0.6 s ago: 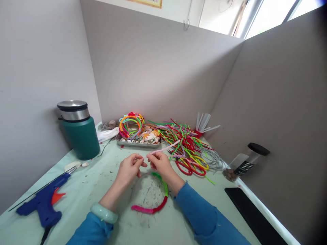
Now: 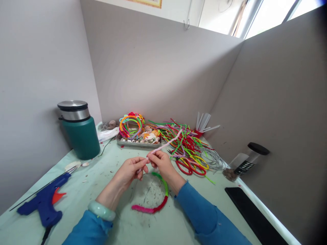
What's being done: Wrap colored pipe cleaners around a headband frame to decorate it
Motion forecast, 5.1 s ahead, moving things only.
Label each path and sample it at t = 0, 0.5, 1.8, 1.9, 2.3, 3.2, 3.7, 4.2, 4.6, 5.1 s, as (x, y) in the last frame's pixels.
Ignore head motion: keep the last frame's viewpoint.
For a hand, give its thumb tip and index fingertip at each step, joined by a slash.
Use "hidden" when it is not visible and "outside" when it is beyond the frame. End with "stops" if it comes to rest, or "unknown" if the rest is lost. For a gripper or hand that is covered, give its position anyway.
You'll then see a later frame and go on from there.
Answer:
pale pink pipe cleaner: (167, 144) (170, 145) (172, 150) (174, 149) (179, 150) (175, 147) (175, 147) (159, 135) (164, 141) (154, 141)
left hand: (148, 161)/(148, 163) (144, 161)/(144, 163) (143, 161)/(143, 165) (145, 162)/(144, 168) (146, 161)/(145, 160) (147, 161)/(145, 163) (147, 162)/(147, 170) (149, 162)/(148, 166) (149, 162)/(147, 168) (149, 163)/(148, 164)

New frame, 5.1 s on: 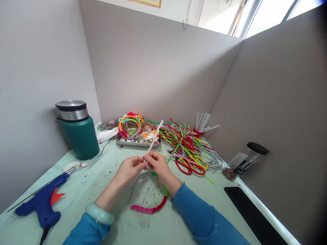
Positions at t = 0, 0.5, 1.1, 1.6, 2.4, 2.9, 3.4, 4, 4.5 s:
pale pink pipe cleaner: (154, 141) (151, 152) (150, 161) (151, 185) (132, 195) (133, 191) (131, 184) (142, 175) (150, 160)
left hand: (148, 163)/(147, 164) (149, 162)/(145, 170) (150, 166)/(147, 170) (153, 172)/(152, 175) (146, 162)/(145, 167) (147, 161)/(147, 165) (148, 162)/(150, 167) (151, 164)/(152, 170) (150, 164)/(151, 170)
right hand: (147, 155)/(147, 159) (147, 156)/(148, 160) (156, 150)/(155, 153) (155, 151)/(154, 153) (147, 157)/(149, 160) (150, 154)/(151, 155) (156, 149)/(156, 151) (153, 151)/(154, 156) (152, 152)/(154, 156)

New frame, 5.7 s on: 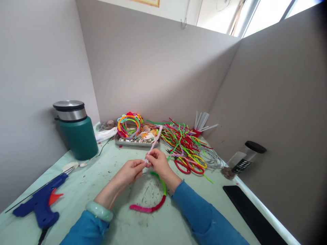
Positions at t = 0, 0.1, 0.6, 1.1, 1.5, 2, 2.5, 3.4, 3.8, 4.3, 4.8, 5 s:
pale pink pipe cleaner: (152, 148) (156, 144) (153, 140) (165, 147) (162, 141) (154, 135) (159, 136) (155, 136) (153, 137) (157, 136) (153, 145) (153, 145)
headband wrapped in pink, red and green: (165, 192) (165, 192) (165, 192) (165, 192) (165, 192) (165, 192) (163, 189) (158, 189) (158, 189) (159, 188) (159, 184) (157, 182)
left hand: (148, 164)/(149, 168) (148, 164)/(149, 169) (147, 162)/(147, 169) (149, 167)/(149, 170) (147, 164)/(146, 170) (146, 163)/(145, 170) (141, 170)/(143, 172) (144, 166)/(142, 172) (146, 168)/(143, 172) (146, 166)/(145, 168) (146, 163)/(149, 162) (145, 162)/(146, 162)
right hand: (147, 156)/(149, 156) (148, 154)/(151, 155) (145, 157)/(146, 157) (147, 157)/(150, 158) (147, 155)/(148, 158) (145, 160)/(146, 163) (150, 158)/(151, 162) (147, 160)/(149, 164) (147, 161)/(149, 164) (147, 160)/(151, 163) (147, 162)/(147, 167) (148, 156)/(147, 165)

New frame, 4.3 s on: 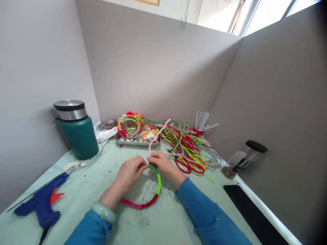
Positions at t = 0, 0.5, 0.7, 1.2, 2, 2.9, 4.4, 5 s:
pale pink pipe cleaner: (157, 135) (153, 145) (154, 145) (155, 146) (144, 175) (142, 178) (130, 148) (127, 139)
left hand: (146, 166)/(145, 168) (146, 163)/(149, 162) (145, 162)/(147, 162) (143, 161)/(142, 165) (145, 166)/(142, 166) (139, 166)/(141, 164) (140, 159)/(137, 165) (141, 162)/(145, 160)
right hand: (148, 159)/(151, 163) (147, 161)/(148, 166) (148, 156)/(147, 165) (145, 160)/(148, 164) (144, 164)/(144, 164) (144, 163)/(143, 163) (143, 166)/(143, 167) (146, 163)/(146, 164)

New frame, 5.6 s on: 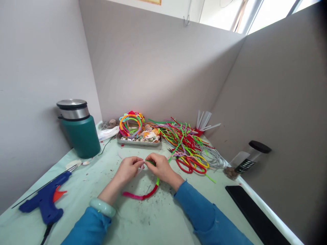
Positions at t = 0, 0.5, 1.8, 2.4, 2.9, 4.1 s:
pale pink pipe cleaner: (142, 165) (141, 170) (137, 167) (138, 169) (128, 166) (143, 162)
left hand: (145, 160)/(144, 166) (145, 163)/(145, 159) (144, 160)/(140, 166) (145, 161)/(140, 164) (141, 152)/(146, 159) (144, 162)/(144, 168)

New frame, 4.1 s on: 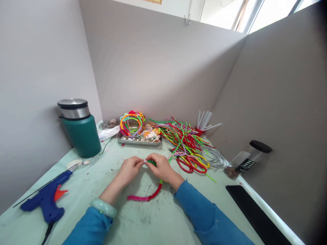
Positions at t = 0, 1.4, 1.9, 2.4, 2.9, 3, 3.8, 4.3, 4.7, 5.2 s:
pale pink pipe cleaner: (144, 162) (142, 170) (144, 167) (139, 164) (135, 162) (139, 162) (114, 173) (144, 162) (143, 168) (144, 169)
left hand: (145, 162)/(145, 168) (144, 167)/(142, 166) (145, 164)/(144, 165) (144, 157)/(142, 168) (138, 151)/(142, 164) (142, 155)/(142, 165) (143, 163)/(145, 160) (145, 162)/(146, 163) (145, 164)/(147, 159) (142, 164)/(143, 164)

